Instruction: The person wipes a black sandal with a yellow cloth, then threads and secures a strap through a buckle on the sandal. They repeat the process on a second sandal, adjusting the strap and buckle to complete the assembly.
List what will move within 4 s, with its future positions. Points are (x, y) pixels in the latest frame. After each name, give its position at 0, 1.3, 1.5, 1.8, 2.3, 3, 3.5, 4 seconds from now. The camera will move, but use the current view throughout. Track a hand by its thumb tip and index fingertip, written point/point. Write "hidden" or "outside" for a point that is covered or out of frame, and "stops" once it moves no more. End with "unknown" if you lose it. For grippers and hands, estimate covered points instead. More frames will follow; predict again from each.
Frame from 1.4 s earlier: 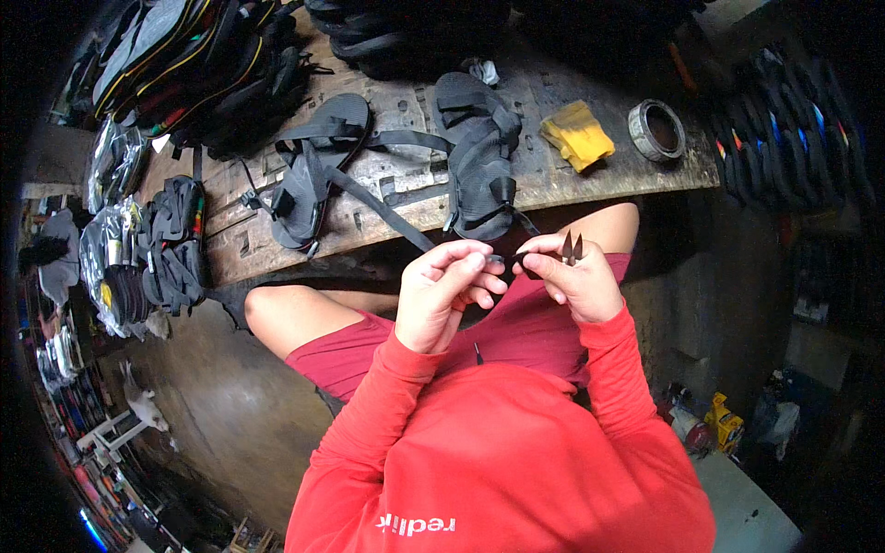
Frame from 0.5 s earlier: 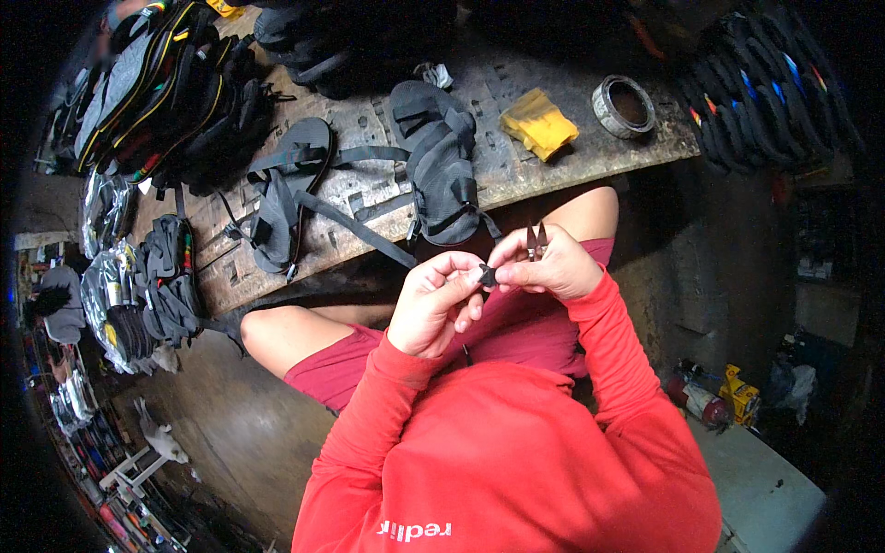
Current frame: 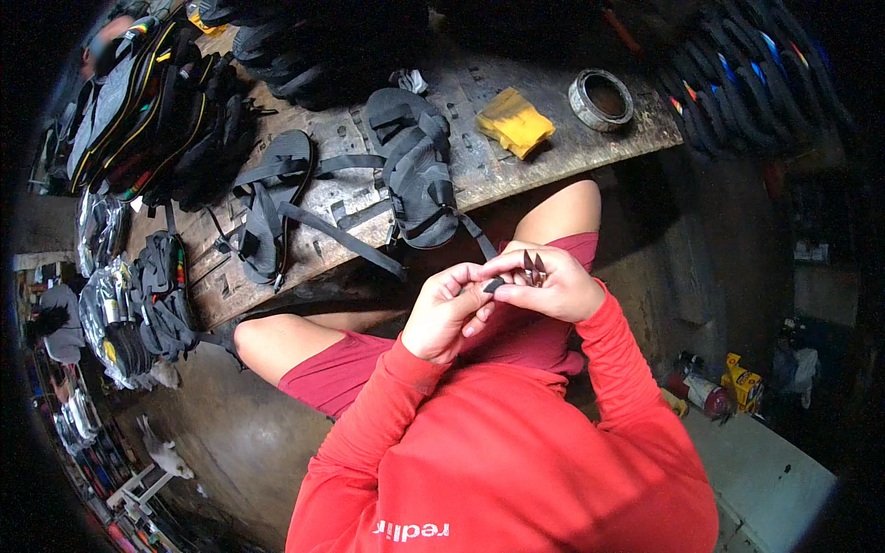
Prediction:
black strap sandal: (413, 167) (413, 166) (414, 168) (414, 169) (434, 159) (427, 160) (426, 157) (440, 153)
thread snips with orange handle: (534, 270) (501, 290) hidden hidden hidden (472, 261) (462, 243) (516, 229)
left hand: (488, 284)/(491, 282) (435, 278)/(426, 254) (453, 285)/(448, 283) (436, 269)/(427, 272) (444, 244)/(447, 232) (417, 235)/(428, 224) (438, 243)/(435, 232) (453, 257)/(451, 255)
right hand: (499, 294)/(485, 284) (482, 272)/(464, 252) (465, 290)/(446, 263) (456, 277)/(446, 249) (513, 270)/(504, 260) (466, 246)/(463, 234) (468, 240)/(460, 225) (483, 213)/(484, 205)

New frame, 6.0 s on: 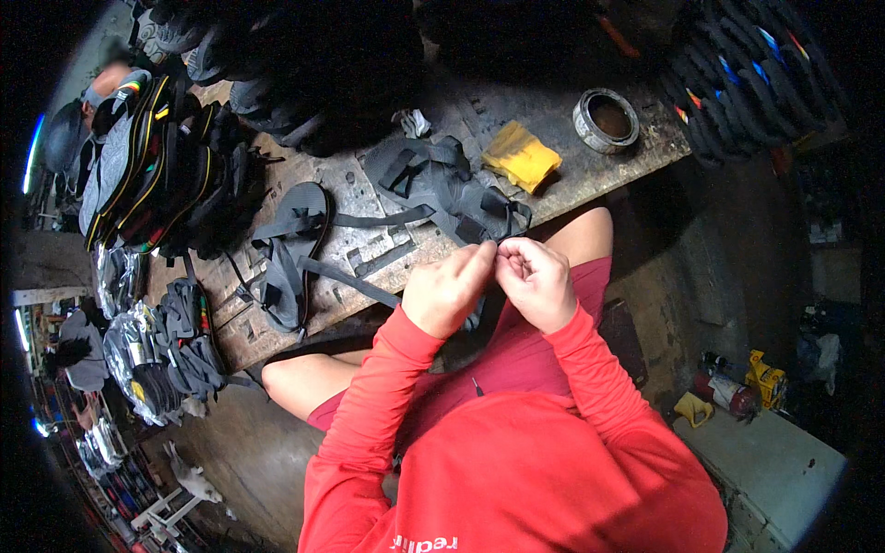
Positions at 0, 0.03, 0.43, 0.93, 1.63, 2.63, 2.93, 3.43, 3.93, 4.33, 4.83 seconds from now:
thread snips with orange handle: (517, 264) (517, 264) (540, 264) (525, 253) hidden (531, 275) (534, 277) (524, 284) (516, 283) (503, 277) hidden
left hand: (477, 271)/(488, 239) (478, 273)/(493, 244) (472, 278)/(467, 263) (464, 282)/(456, 276) (458, 287)/(459, 278) (477, 285)/(464, 258) (494, 298)/(489, 260) (458, 295)/(448, 287) (468, 292)/(458, 278) (468, 293)/(461, 275) (462, 327)/(451, 284)
right hand: (499, 260)/(501, 255) (501, 258)/(505, 254) (517, 257)/(526, 256) (503, 247)/(513, 246) (488, 278)/(471, 261) (494, 278)/(495, 264) (515, 276)/(510, 273) (498, 275)/(474, 275) (480, 283)/(474, 274) (484, 270)/(489, 268) (502, 297)/(466, 255)

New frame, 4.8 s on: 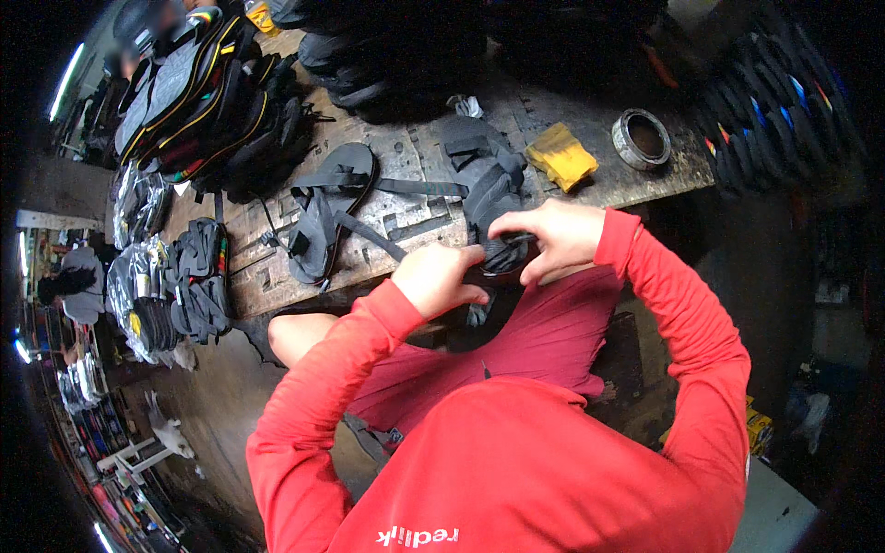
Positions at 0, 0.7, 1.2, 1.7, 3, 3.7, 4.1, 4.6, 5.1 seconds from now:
black strap sandal: (328, 210) (328, 210) (328, 210) (328, 210) (328, 210) (328, 210) (348, 224) (348, 234) (340, 238)
left hand: (483, 305)/(479, 264) (390, 188)/(389, 167) (444, 230)/(455, 198) (434, 242)/(422, 246) (471, 267)/(474, 292) (342, 225)/(288, 195) (333, 265)/(327, 214) (373, 237)/(380, 235) (362, 263)/(345, 247)
right hand: (526, 281)/(498, 237) (463, 230)/(448, 194) (505, 252)/(485, 219) (497, 235)/(472, 205) (475, 222)/(471, 198) (461, 279)/(482, 291) (429, 195)/(436, 180) (409, 251)/(396, 211) (401, 256)/(390, 217)

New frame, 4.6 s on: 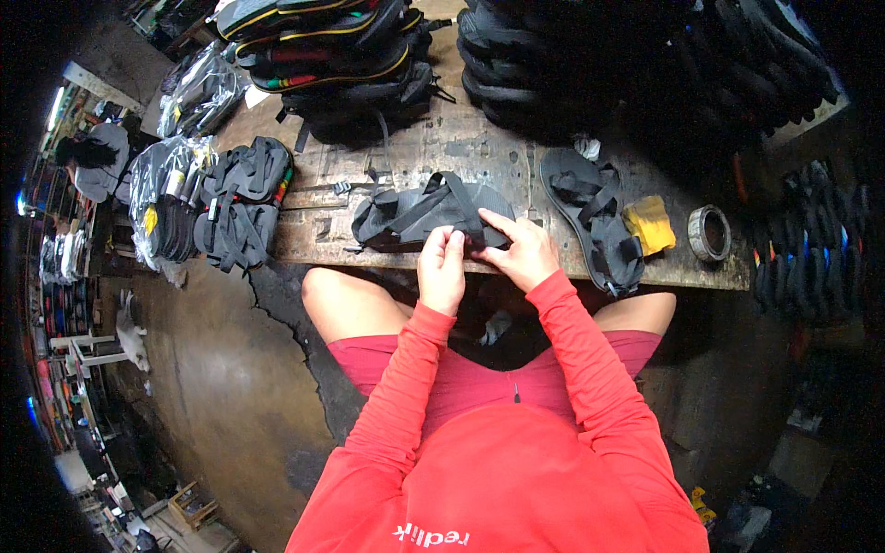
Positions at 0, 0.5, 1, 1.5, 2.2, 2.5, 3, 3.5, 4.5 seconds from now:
black strap sandal: (431, 217) (428, 219) (422, 224) (422, 230) (416, 226) (416, 236) (497, 202) (494, 201) (464, 202)
thread snips with orange handle: hidden hidden hidden hidden hidden hidden (552, 167) (558, 279) (550, 290)
left hand: (456, 230)/(463, 231) (445, 252)/(433, 230) (429, 243)/(449, 257) (432, 253)/(447, 255) (425, 326)/(436, 357) (425, 325)/(445, 343) (423, 274)/(418, 261) (430, 319)/(427, 264) (423, 325)/(431, 313)
right hand: (483, 257)/(485, 214) (474, 259)/(478, 217) (474, 261)/(472, 221) (481, 257)/(486, 208) (424, 252)/(412, 230) (434, 254)/(421, 240) (513, 173)/(517, 166) (542, 267)/(554, 254) (510, 290)/(504, 284)

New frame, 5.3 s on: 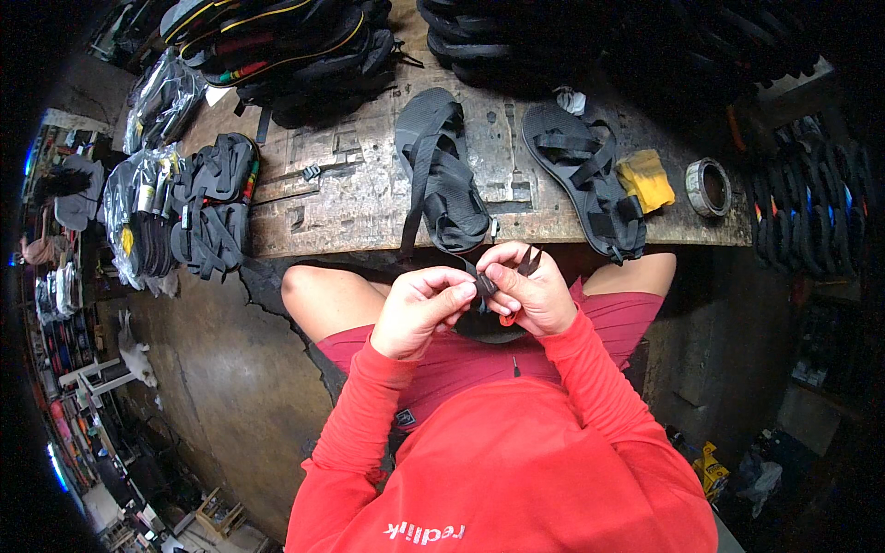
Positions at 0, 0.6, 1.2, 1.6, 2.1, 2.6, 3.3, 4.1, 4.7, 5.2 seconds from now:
black strap sandal: (441, 170) (441, 169) (440, 170) (438, 170) (438, 172) (437, 176) (434, 162) (438, 163) (438, 171) (422, 178)
thread snips with orange handle: (527, 267) (530, 258) (516, 274) (500, 267) (494, 254) (488, 274) (511, 242) (582, 174) (579, 254) (510, 237)
left hand: (466, 286)/(471, 280) (460, 279)/(457, 273) (455, 309)/(466, 288) (442, 316)/(450, 302) (458, 353)/(457, 358) (420, 294)/(419, 283) (450, 284)/(452, 237) (464, 231)/(458, 202) (489, 311)/(481, 297) (447, 265)/(445, 252)
right hand: (491, 267)/(481, 262) (504, 257)/(501, 245) (475, 280)/(471, 274) (460, 270)/(459, 267) (455, 255)/(458, 251) (447, 280)/(445, 266) (462, 261)/(465, 258) (543, 171)/(545, 174) (522, 250)/(521, 238) (479, 236)/(466, 223)

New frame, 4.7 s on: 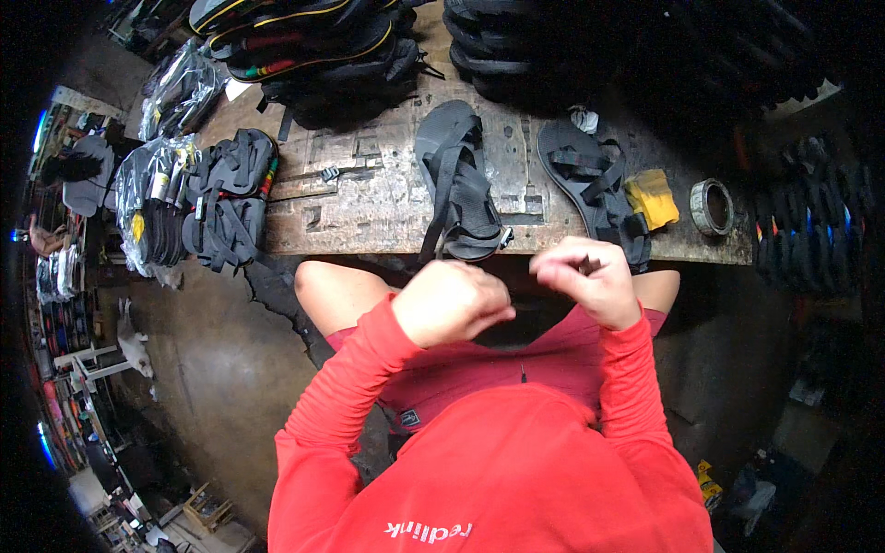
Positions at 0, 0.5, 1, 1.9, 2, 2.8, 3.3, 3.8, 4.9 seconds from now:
thread snips with orange handle: (588, 265) (521, 248) (524, 254) (530, 314) (527, 306) (517, 255) (518, 252) (518, 245) hidden
left hand: (498, 318)/(492, 304) (460, 272)/(459, 258) (468, 266)/(466, 259) (454, 263)/(450, 254) (455, 264)/(450, 255) (467, 267)/(466, 258) (465, 266)/(465, 245) (427, 253)/(418, 245) (451, 263)/(457, 250)
right hand: (534, 259)/(533, 248) (491, 245)/(479, 232) (493, 257)/(480, 235) (500, 310)/(493, 291) (495, 307)/(487, 287) (483, 251)/(486, 245) (482, 255)/(486, 249) (481, 251)/(488, 232) (483, 264)/(484, 240)

